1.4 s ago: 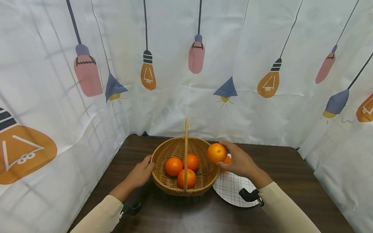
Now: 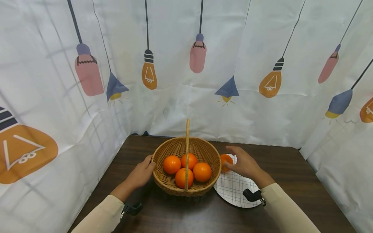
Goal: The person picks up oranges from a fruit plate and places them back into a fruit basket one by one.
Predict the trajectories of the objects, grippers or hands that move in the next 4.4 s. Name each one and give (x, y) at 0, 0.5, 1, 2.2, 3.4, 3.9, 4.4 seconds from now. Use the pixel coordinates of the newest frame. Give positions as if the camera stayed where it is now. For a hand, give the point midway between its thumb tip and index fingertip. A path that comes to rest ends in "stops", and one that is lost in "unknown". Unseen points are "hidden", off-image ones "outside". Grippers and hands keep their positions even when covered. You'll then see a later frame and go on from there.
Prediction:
orange: (226, 162) (226, 162) (226, 162) (227, 163) (227, 152) (221, 150) (212, 151)
right hand: (220, 157) (222, 160) (221, 161) (221, 163) (224, 152) (217, 150) (209, 150)

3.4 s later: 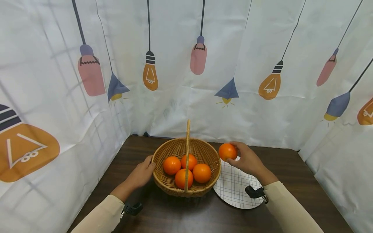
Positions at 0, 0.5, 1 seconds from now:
orange: (227, 153) (222, 150) (212, 152)
right hand: (224, 153) (217, 151) (209, 151)

